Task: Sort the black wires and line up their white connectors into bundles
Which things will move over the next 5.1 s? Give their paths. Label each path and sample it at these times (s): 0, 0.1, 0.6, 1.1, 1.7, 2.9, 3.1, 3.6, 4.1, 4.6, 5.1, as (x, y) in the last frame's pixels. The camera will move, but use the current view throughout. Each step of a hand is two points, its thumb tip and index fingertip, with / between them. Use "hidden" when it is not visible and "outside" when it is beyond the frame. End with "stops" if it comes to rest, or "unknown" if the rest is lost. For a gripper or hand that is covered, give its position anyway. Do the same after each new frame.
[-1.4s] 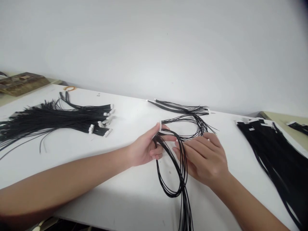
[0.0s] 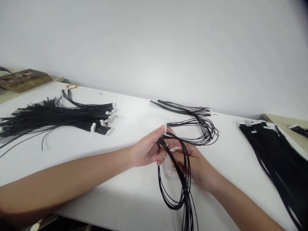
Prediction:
left hand: (165, 126)/(173, 137) (165, 126)/(173, 137) (163, 124)/(174, 133) stops
right hand: (169, 151)/(163, 148) (170, 152)/(163, 148) (171, 150)/(162, 149) (170, 150)/(169, 158) (176, 145)/(175, 150) (233, 117)/(231, 113) (211, 129)/(215, 128) (204, 140)/(205, 141) (203, 140)/(204, 143) (204, 140)/(205, 142) (199, 133)/(198, 134)

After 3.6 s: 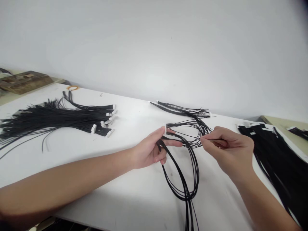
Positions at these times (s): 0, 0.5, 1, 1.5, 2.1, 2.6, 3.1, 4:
looped black wire bundle with white connector: (180, 169) (180, 169) (180, 170) (180, 170) (179, 177) (179, 177) (178, 171) (180, 178)
right hand: (204, 141)/(205, 142) (203, 142)/(204, 144) (204, 142)/(205, 143) (199, 134)/(198, 135) (187, 145)/(185, 144) (187, 145)/(185, 144) (187, 147)/(192, 152) (181, 160)/(171, 157)

